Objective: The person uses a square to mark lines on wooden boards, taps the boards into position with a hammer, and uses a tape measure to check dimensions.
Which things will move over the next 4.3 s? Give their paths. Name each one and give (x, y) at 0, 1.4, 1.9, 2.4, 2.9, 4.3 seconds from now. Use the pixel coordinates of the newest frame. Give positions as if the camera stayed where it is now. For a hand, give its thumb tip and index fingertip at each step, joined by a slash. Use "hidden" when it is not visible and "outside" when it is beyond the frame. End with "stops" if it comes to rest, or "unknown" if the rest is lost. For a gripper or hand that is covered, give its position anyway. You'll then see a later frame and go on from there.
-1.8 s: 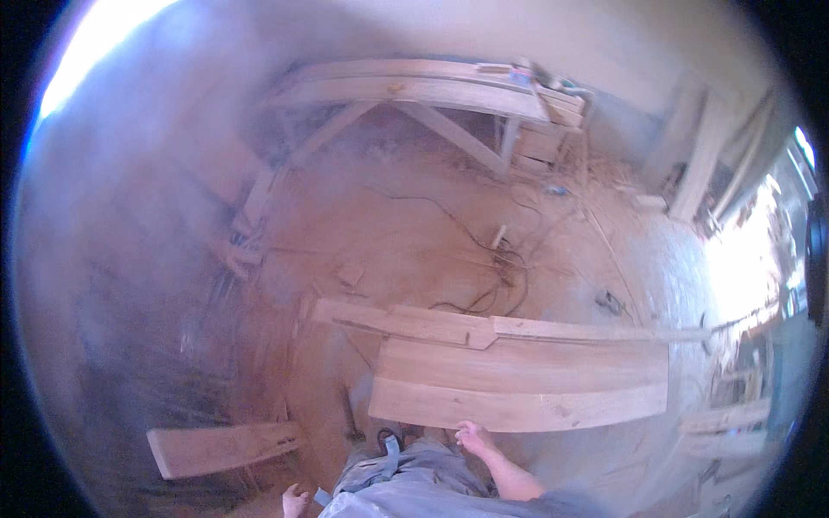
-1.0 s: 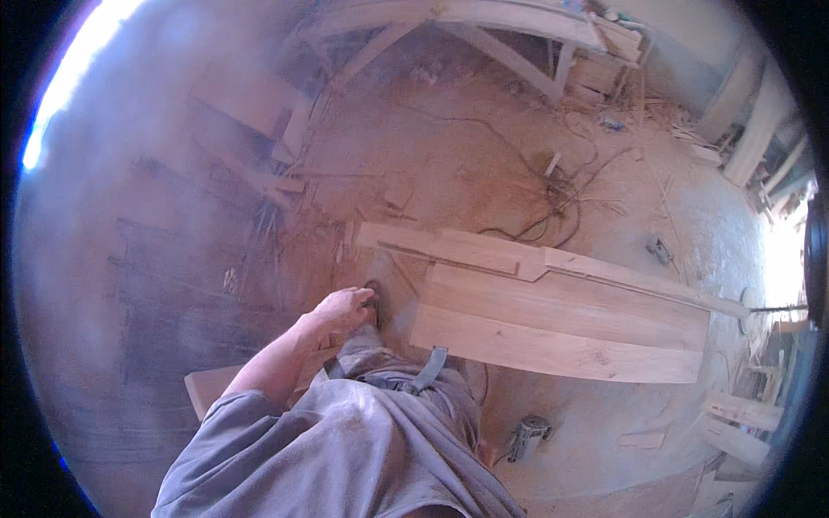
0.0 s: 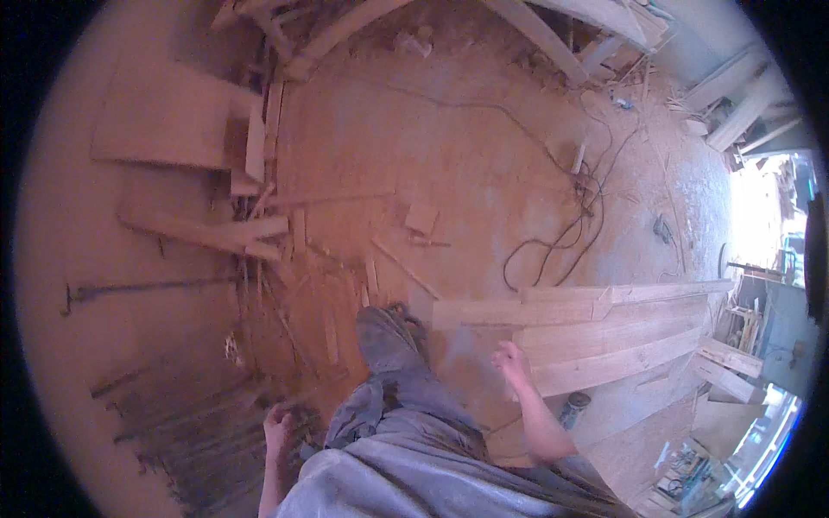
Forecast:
yellow and black tape measure: hidden hidden hidden (396, 75) (320, 152) (430, 499)
left hand: (287, 419)/(283, 406) outside (523, 14)/(526, 12) (388, 61)/(412, 84) (320, 145)/(321, 166) (570, 340)/(574, 313)
right hand: (493, 355)/(493, 347) (453, 183)/(452, 195) (410, 126)/(406, 141) (396, 91)/(413, 93) (313, 145)/(326, 163) (431, 495)/(430, 492)

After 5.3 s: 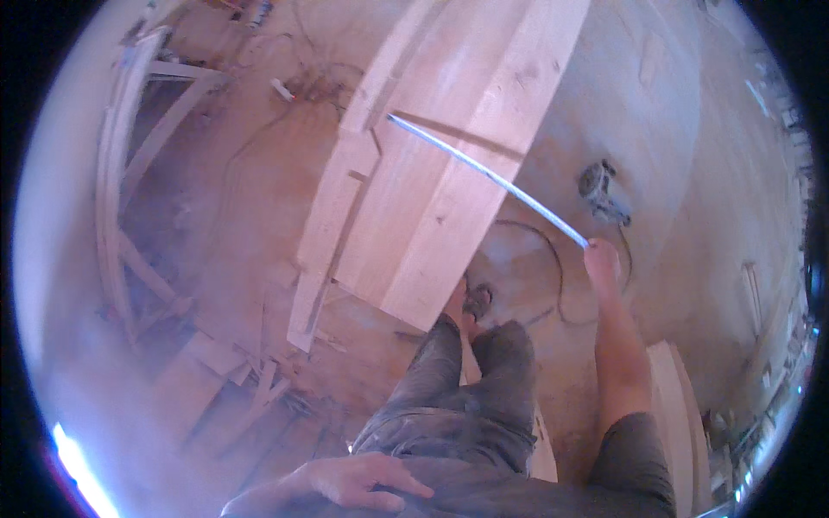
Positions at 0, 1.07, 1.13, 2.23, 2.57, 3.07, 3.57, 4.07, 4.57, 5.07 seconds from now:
yellow and black tape measure: (593, 249) (577, 224) (574, 222) (562, 210) (545, 206) (541, 210) (542, 210) (541, 211) (557, 230) (647, 238)
left hand: (397, 509)/(427, 489) (459, 450)/(485, 445) (459, 447)/(485, 441) (384, 134)/(380, 141) (367, 125)/(371, 132) (358, 124)/(361, 131) (359, 124)/(363, 131) (360, 124)/(365, 132) (362, 132)/(371, 141) (435, 194)/(437, 202)
right hand: (591, 246)/(589, 245) (574, 219)/(571, 220) (574, 219)/(571, 220) (555, 206)/(558, 214) (546, 204)/(545, 210) (543, 211)/(542, 218) (541, 210)/(541, 217) (542, 211)/(539, 216) (556, 226)/(555, 235) (646, 234)/(644, 239)

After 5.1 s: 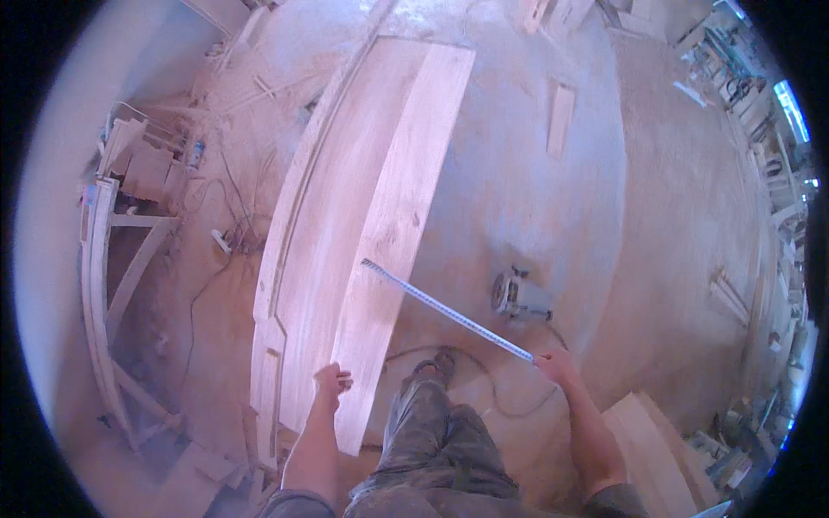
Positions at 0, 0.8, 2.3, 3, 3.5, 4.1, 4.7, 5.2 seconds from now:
yellow and black tape measure: (541, 361) (555, 144) (505, 90) (509, 90) (518, 93) (505, 123) (412, 273) (427, 310)
left hand: (337, 364)/(341, 368) (358, 215)/(356, 221) (363, 72)/(358, 68) (364, 76)/(361, 70) (407, 139)/(393, 140) (410, 219)/(399, 227) (597, 447)/(596, 448) (528, 457)/(528, 451)
right hand: (538, 360)/(540, 361) (550, 139)/(554, 146) (504, 88)/(506, 94) (506, 86)/(509, 94) (511, 93)/(518, 101) (501, 128)/(502, 129) (412, 291)/(413, 287) (425, 322)/(434, 312)

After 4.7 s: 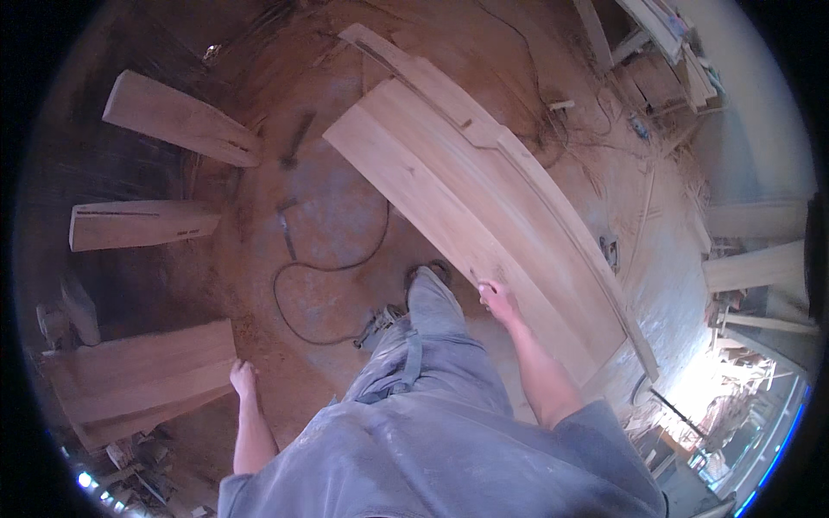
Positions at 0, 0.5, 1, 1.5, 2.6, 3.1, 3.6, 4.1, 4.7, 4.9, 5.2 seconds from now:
yellow and black tape measure: (487, 293) (450, 285) (348, 196) (289, 265) (308, 116) outside outside hidden hidden hidden hidden
left hand: (242, 365)/(242, 363) (267, 308)/(267, 304) (200, 230)/(202, 224) (205, 96)/(211, 93) (214, 30)/(218, 33) outside outside outside outside outside outside
right hand: (475, 287)/(473, 284) (442, 279)/(443, 287) (348, 182)/(350, 183) (297, 251)/(311, 248) (299, 109)/(314, 113) outside outside outside outside outside outside

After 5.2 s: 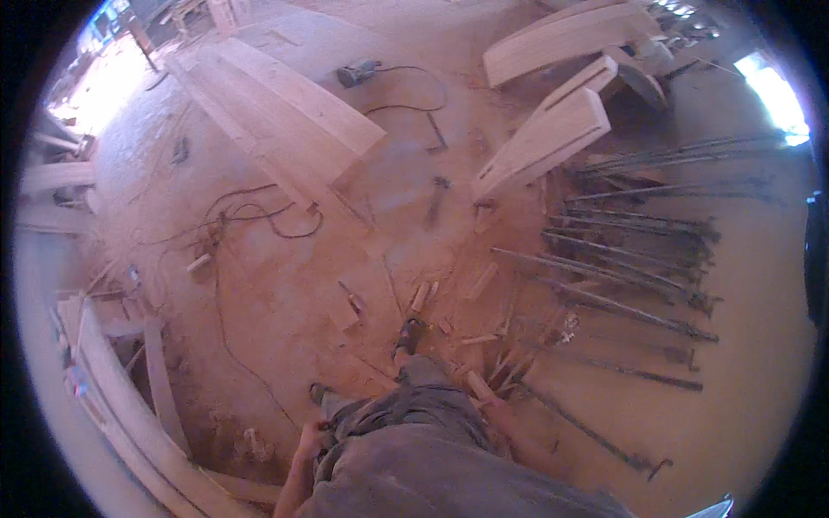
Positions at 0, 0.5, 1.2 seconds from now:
left hand: (333, 433)/(332, 425) (375, 339)/(384, 330) (362, 184)/(370, 192)
right hand: (478, 403)/(478, 400) (496, 385)/(490, 383) (497, 203)/(498, 211)

